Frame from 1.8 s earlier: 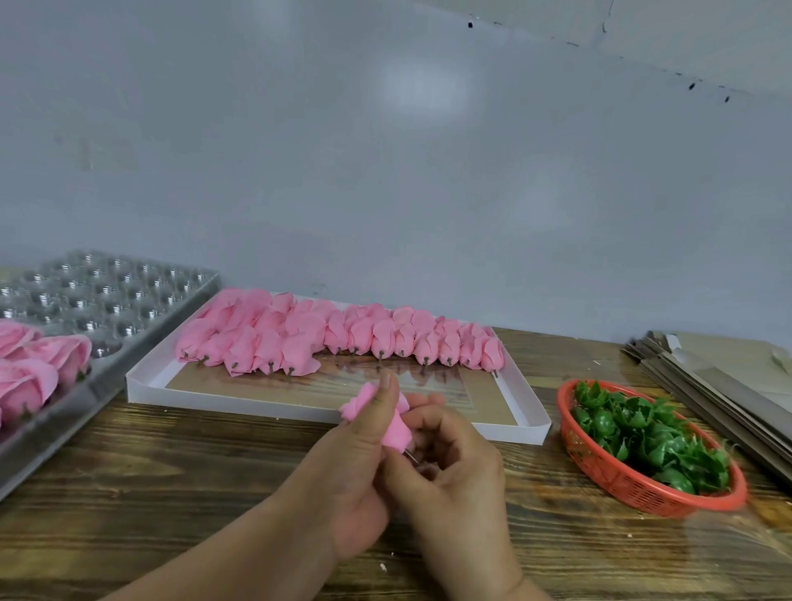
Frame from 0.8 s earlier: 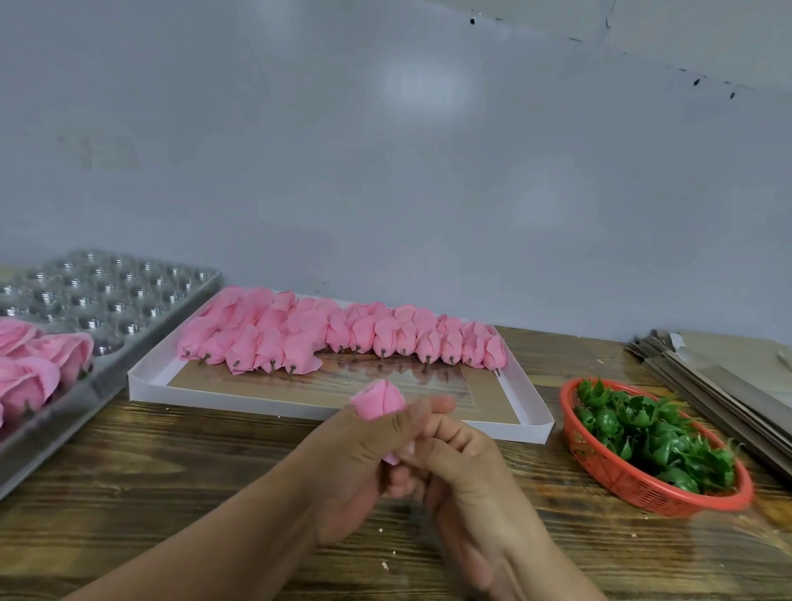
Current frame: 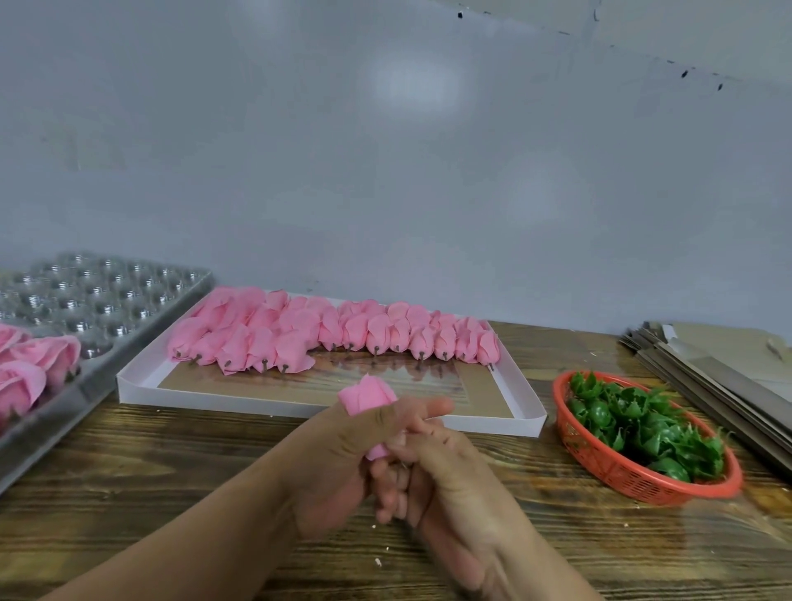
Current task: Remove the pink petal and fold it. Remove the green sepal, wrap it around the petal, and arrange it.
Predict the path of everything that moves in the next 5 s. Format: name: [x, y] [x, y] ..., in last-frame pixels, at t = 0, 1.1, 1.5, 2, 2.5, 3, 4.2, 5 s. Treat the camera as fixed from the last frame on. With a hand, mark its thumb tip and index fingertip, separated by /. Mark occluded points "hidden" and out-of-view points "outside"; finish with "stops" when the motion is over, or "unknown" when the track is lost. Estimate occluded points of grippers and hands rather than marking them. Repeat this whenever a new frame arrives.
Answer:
pink petal rosebud: [369, 405] [377, 423] [375, 422] [359, 408] [350, 408] [352, 411] [345, 395] [363, 410]
green plastic sepal: hidden hidden hidden [577, 335] hidden hidden [379, 441] [393, 440]
left hand: [430, 412]/[449, 431] [417, 399]/[410, 452] [415, 403]/[408, 449] [396, 383]/[397, 427] [385, 376]/[385, 418] [389, 381]/[389, 421] [368, 359]/[388, 410] [406, 392]/[390, 422]
right hand: [369, 447]/[368, 459] [602, 447]/[610, 447] [609, 434]/[601, 444] [592, 337]/[586, 346] [608, 368]/[604, 370] [677, 376]/[671, 373] [366, 455]/[345, 440] [374, 459]/[352, 445]

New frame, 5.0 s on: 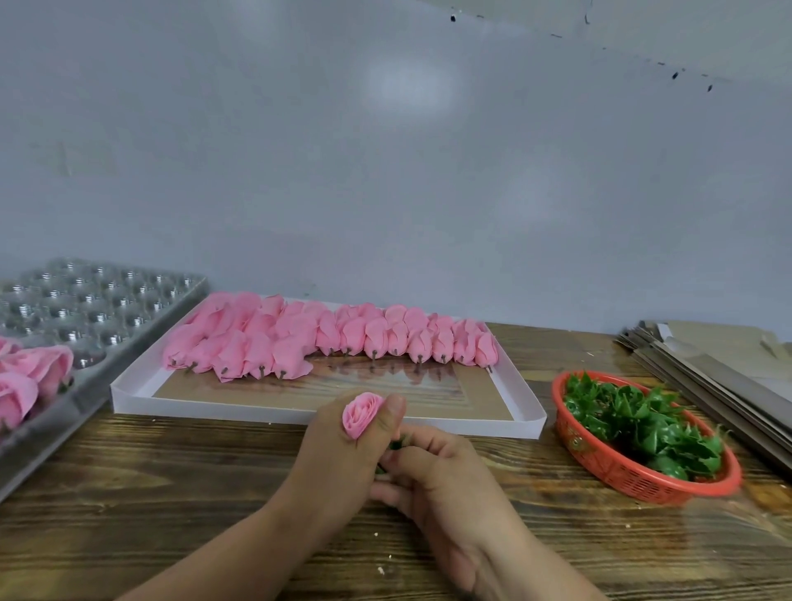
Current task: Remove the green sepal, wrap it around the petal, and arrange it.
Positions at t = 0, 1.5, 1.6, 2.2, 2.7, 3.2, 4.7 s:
pink petal rosebud: [363, 416] [366, 423] [371, 432] [345, 410] [345, 408] [346, 409] [362, 412]
green plastic sepal: [394, 446] hidden hidden [380, 441] [378, 442] [378, 442] [401, 433]
left hand: [407, 398]/[389, 428] [405, 404]/[406, 417] [414, 402]/[415, 424] [364, 375]/[389, 421] [359, 369]/[389, 417] [359, 361]/[401, 401] [393, 393]/[393, 426]
right hand: [374, 466]/[352, 452] [362, 461]/[331, 439] [367, 456]/[339, 442] [373, 458]/[355, 423] [359, 459]/[355, 437] [374, 461]/[356, 427] [374, 444]/[373, 422]

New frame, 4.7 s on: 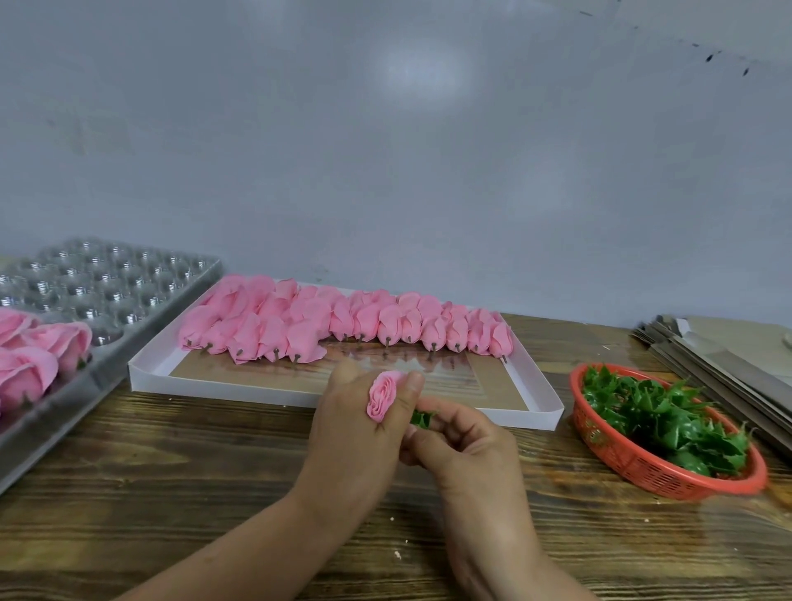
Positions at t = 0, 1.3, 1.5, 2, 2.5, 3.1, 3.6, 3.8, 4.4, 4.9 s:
pink petal rosebud: [384, 397] [386, 396] [379, 392] [395, 409] [369, 387] [376, 411] [382, 413] [379, 407] [386, 403] [375, 405]
green plastic sepal: [421, 419] [419, 416] [414, 410] [423, 424] [404, 399] [400, 407] [410, 410] [409, 406] [421, 398] [403, 412]
left hand: [416, 377]/[413, 411] [410, 372]/[408, 391] [403, 363]/[405, 384] [429, 382]/[413, 399] [377, 343]/[385, 378] [382, 363]/[404, 398] [381, 361]/[397, 406] [377, 355]/[398, 396] [378, 350]/[395, 387] [369, 352]/[385, 396]
right hand: [393, 430]/[393, 406] [406, 434]/[401, 406] [403, 438]/[394, 407] [400, 432]/[377, 407] [396, 425]/[402, 402] [402, 435]/[401, 399] [409, 436]/[403, 401] [410, 430]/[407, 402] [399, 417]/[401, 390] [397, 428]/[383, 389]

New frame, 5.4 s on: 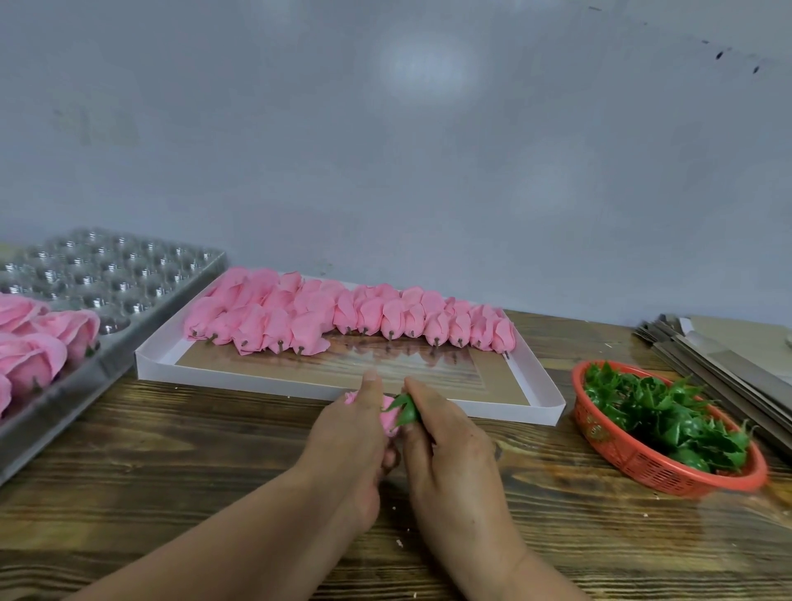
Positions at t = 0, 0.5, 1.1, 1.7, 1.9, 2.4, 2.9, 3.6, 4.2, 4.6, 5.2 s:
pink petal rosebud: [384, 411] [392, 408] [393, 415] [393, 413] [391, 420] [392, 412] [395, 417] [395, 426] [391, 427] [386, 419] [382, 431]
green plastic sepal: [405, 410] [420, 402] [423, 404] [419, 399] [412, 399] [424, 404] [418, 398] [421, 402] [417, 402] [409, 401] [402, 418]
left hand: [373, 366]/[394, 399] [390, 375]/[406, 386] [394, 383]/[406, 396] [385, 379]/[402, 392] [384, 381]/[402, 390] [384, 380]/[392, 393] [386, 383]/[399, 396] [390, 392]/[407, 404] [386, 392]/[402, 403] [382, 378]/[398, 392] [390, 384]/[394, 402]
right hand: [402, 415]/[383, 380] [421, 411]/[405, 365] [412, 415]/[418, 402] [409, 413]/[416, 396] [407, 416]/[403, 392] [436, 409]/[422, 392] [415, 414]/[412, 390] [419, 419]/[412, 401] [414, 422]/[410, 402] [402, 421]/[405, 397] [406, 422]/[408, 409]

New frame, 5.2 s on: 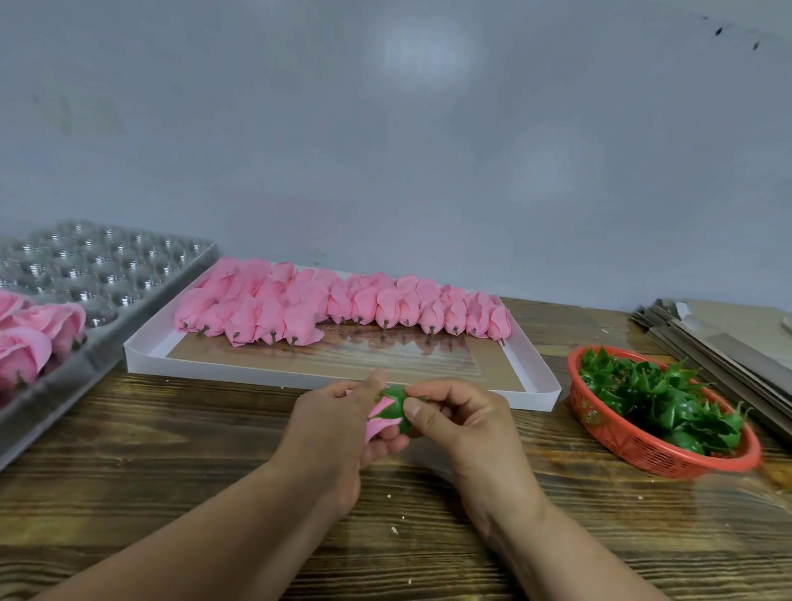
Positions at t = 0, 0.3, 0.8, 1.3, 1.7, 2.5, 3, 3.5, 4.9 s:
pink petal rosebud: [376, 420] [383, 418] [394, 408] [391, 428] [414, 380] [380, 362] [379, 363] [378, 362] [403, 392]
green plastic sepal: [396, 406] [408, 397] [422, 400] [420, 415] [440, 394] [413, 410] [415, 403] [409, 402] hidden
left hand: [383, 373]/[388, 391] [394, 369]/[404, 388] [401, 396]/[407, 396] [398, 406]/[409, 417] [389, 330]/[413, 386] [444, 377]/[451, 387] [434, 366]/[457, 370] [433, 365]/[461, 378] [446, 417]/[442, 437]
right hand: [400, 410]/[402, 397] [402, 415]/[401, 385] [422, 419]/[429, 394] [417, 432]/[409, 407] [433, 392]/[439, 387] [401, 393]/[388, 382] [388, 412]/[395, 389] [380, 419]/[373, 393] [434, 388]/[432, 382]

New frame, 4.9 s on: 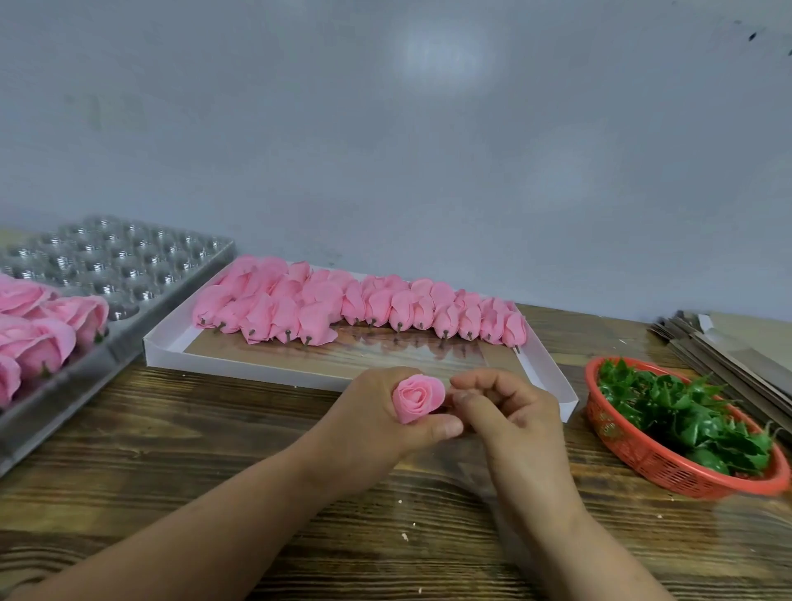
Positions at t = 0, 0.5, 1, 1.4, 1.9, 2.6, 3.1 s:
pink petal rosebud: [418, 397] [422, 423] [435, 447] [433, 454] [413, 403] [389, 380] [384, 376]
left hand: [461, 424]/[458, 444] [472, 440]/[471, 431] [474, 483]/[472, 423] [473, 486]/[485, 441] [444, 431]/[447, 420] [422, 368]/[411, 409] [419, 347]/[451, 402]
right hand: [449, 394]/[447, 387] [430, 423]/[423, 406] [427, 428]/[427, 442] [427, 450]/[421, 449] [415, 418]/[410, 401] [431, 425]/[427, 428] [383, 429]/[380, 404]

